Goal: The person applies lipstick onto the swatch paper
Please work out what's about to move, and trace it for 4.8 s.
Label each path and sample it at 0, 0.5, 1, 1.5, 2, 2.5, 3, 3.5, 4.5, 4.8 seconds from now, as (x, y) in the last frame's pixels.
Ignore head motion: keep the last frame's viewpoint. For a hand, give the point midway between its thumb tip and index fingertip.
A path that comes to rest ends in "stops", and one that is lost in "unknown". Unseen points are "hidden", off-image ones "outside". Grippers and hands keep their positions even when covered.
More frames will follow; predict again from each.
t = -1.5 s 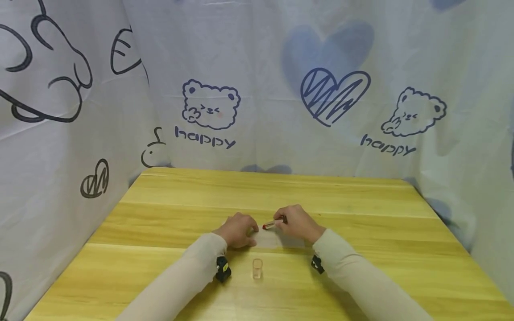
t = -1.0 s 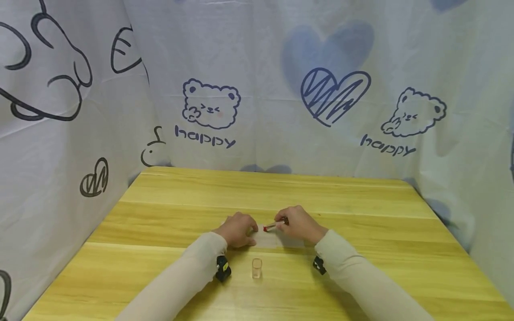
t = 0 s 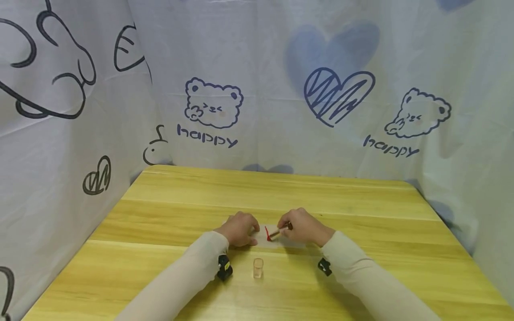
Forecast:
red lipstick tube: (279, 232) (279, 235) (282, 229) (290, 222) (297, 219) (299, 221) (299, 222) (299, 226) (299, 236) (299, 236)
right hand: (277, 227) (277, 229) (280, 224) (286, 217) (293, 215) (294, 217) (294, 218) (294, 222) (294, 229) (294, 230)

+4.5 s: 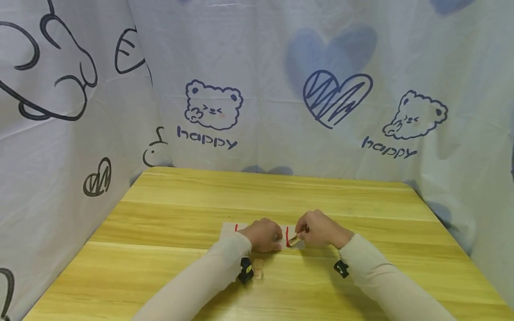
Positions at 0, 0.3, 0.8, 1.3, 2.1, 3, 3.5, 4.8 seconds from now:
red lipstick tube: (298, 236) (298, 237) (300, 233) (300, 221) (288, 219) (280, 218) stops
left hand: (279, 240) (279, 240) (279, 240) (273, 224) (274, 216) stops
right hand: (293, 229) (293, 231) (295, 228) (297, 218) (289, 212) (280, 213) (280, 215) (280, 219)

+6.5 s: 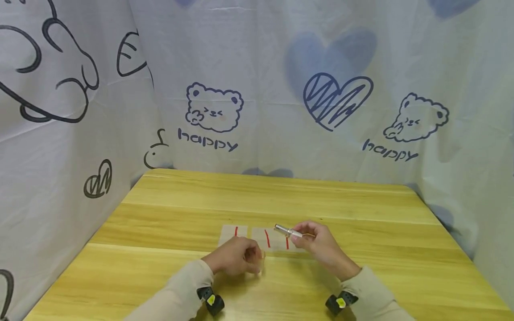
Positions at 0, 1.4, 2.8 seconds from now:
red lipstick tube: (291, 232) (280, 238) (308, 226)
clear lipstick cap: (259, 262) (263, 242) (308, 217)
left hand: (258, 261) (264, 239) (237, 234)
right hand: (288, 231) (278, 235) (301, 224)

